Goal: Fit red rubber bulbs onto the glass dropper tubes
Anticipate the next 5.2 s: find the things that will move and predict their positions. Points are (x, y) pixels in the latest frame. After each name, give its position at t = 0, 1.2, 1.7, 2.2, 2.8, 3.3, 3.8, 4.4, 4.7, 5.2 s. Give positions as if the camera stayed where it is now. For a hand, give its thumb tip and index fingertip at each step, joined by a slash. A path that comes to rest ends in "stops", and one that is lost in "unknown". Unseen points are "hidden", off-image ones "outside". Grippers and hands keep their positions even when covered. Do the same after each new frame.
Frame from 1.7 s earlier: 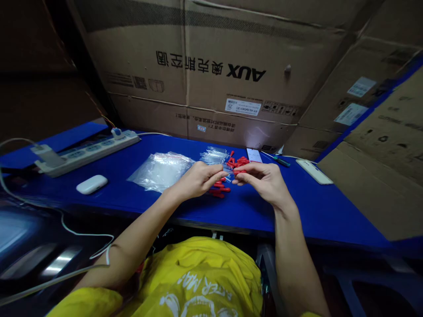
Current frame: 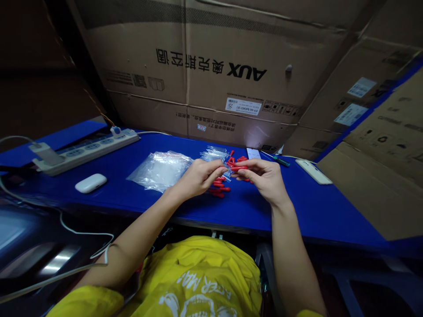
red rubber bulb: (238, 168) (234, 165) (222, 180) (222, 180) (219, 180) (219, 176) (216, 181) (217, 182) (217, 182) hidden
clear glass dropper tube: (226, 168) (223, 164) (211, 178) (211, 180) (209, 180) (207, 175) (206, 180) hidden hidden hidden
clear glass dropper tube: hidden hidden hidden hidden hidden hidden hidden hidden (225, 176) (226, 167)
left hand: (226, 170)/(221, 179) (223, 166)/(216, 176) (213, 175)/(212, 176) (211, 178)/(212, 180) (208, 179)/(210, 182) (205, 174)/(210, 177) (206, 180)/(213, 181) (212, 179)/(218, 180) (213, 178)/(218, 178) (221, 170)/(221, 174)
right hand: (237, 171)/(236, 166) (235, 165)/(236, 164) (224, 181)/(222, 176) (229, 178)/(222, 177) (226, 182)/(225, 181) (224, 182)/(221, 178) (229, 179)/(228, 179) (230, 180)/(229, 179) (234, 175)/(233, 175) (231, 172)/(229, 166)

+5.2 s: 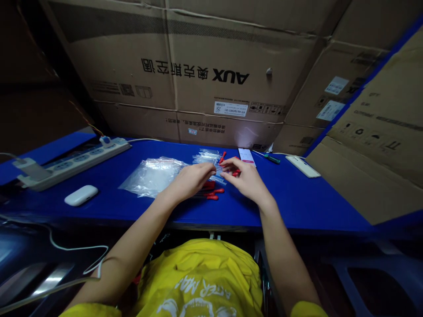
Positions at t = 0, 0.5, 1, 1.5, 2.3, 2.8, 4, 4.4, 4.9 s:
red rubber bulb: hidden (256, 173) (227, 165) (223, 165) (222, 163) (221, 164) (223, 171) stops
right hand: (222, 173)/(220, 167) (256, 179)/(254, 178) (228, 169)/(223, 165) (221, 169)/(217, 163) (222, 166)/(217, 164) (222, 166)/(217, 166) (224, 173)/(217, 174) stops

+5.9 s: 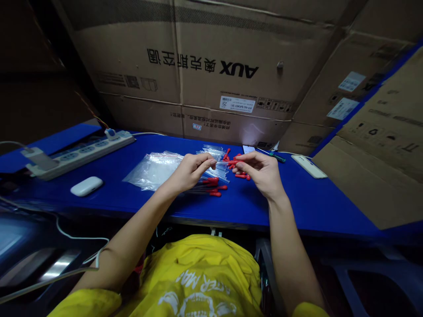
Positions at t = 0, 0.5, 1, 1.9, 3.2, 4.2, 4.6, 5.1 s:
right hand: (235, 164)/(236, 160) (234, 166)/(237, 163) (236, 164)/(239, 164) (235, 165)/(237, 165) (233, 169)/(234, 165) (230, 172)/(228, 167) (228, 168)/(230, 166) (229, 165)/(229, 163)

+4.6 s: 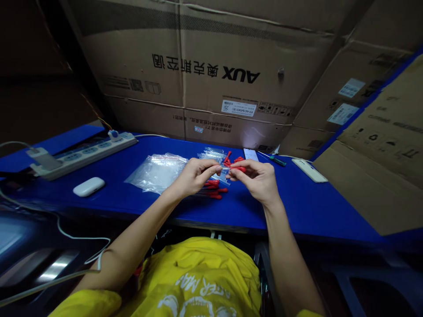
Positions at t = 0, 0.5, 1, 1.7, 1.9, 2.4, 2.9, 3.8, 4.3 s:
clear glass dropper tube: (223, 168) (223, 165) (221, 163) (223, 165) (223, 164) (223, 167) (222, 168) (208, 179) hidden
red rubber bulb: (237, 169) (237, 166) (233, 164) (234, 166) (235, 165) (234, 167) (232, 169) (218, 181) (215, 182)
left hand: (222, 167)/(219, 178) (222, 166)/(219, 175) (222, 163)/(222, 167) (222, 165)/(222, 172) (222, 165)/(222, 172) (223, 167)/(221, 175) (223, 169)/(222, 176) (211, 173)/(210, 177) (216, 188)/(215, 180)
right hand: (229, 171)/(230, 169) (230, 168)/(230, 166) (237, 163)/(236, 161) (236, 163)/(235, 163) (235, 167)/(235, 164) (234, 168)/(237, 167) (232, 169)/(234, 168) (221, 181)/(219, 180) (222, 175)/(219, 177)

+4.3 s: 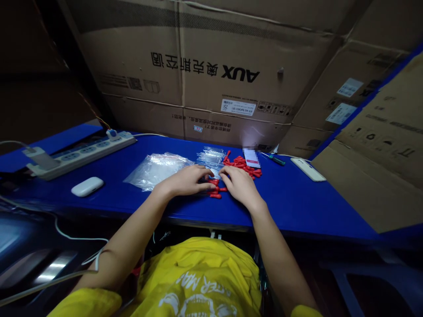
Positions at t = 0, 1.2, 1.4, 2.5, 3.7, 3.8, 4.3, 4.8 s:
clear glass dropper tube: hidden hidden hidden (218, 176) (223, 169) (221, 167) (218, 165) (218, 164)
red rubber bulb: hidden hidden hidden hidden hidden hidden (245, 175) (236, 164)
left hand: (215, 187)/(214, 180) (225, 190)/(226, 173) (219, 189)/(221, 179) (206, 193)/(210, 183) (217, 174)/(217, 178) (214, 175)/(216, 176) (218, 170)/(217, 175) (217, 165)/(216, 170)
right hand: (221, 175)/(218, 176) (229, 213)/(227, 207) (231, 211)/(224, 210) (218, 180)/(218, 179) (226, 171)/(225, 169) (234, 171)/(232, 164) (245, 180)/(244, 178) (233, 168)/(238, 164)

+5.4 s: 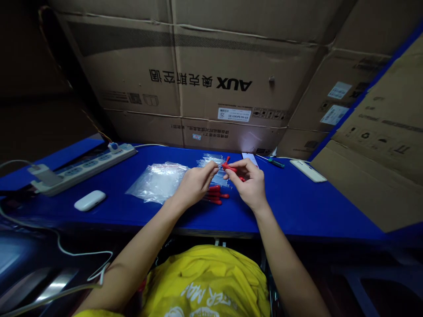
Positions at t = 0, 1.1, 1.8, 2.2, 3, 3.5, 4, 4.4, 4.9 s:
clear glass dropper tube: (217, 166) (220, 170) (220, 171) (220, 174) (222, 178) (220, 173) (221, 177) stops
red rubber bulb: (228, 167) (230, 170) (230, 170) (231, 173) (232, 177) (229, 172) (231, 176) stops
left hand: (217, 170)/(215, 177) (217, 174)/(216, 178) (218, 176)/(215, 180) (218, 176)/(214, 181) (223, 182)/(219, 186) (222, 177)/(224, 179) (222, 179)/(215, 187) stops
right hand: (226, 170)/(229, 169) (225, 172)/(230, 171) (224, 171)/(230, 172) (226, 176)/(230, 175) (227, 181)/(230, 175) (234, 171)/(235, 169) (234, 173)/(235, 172) stops

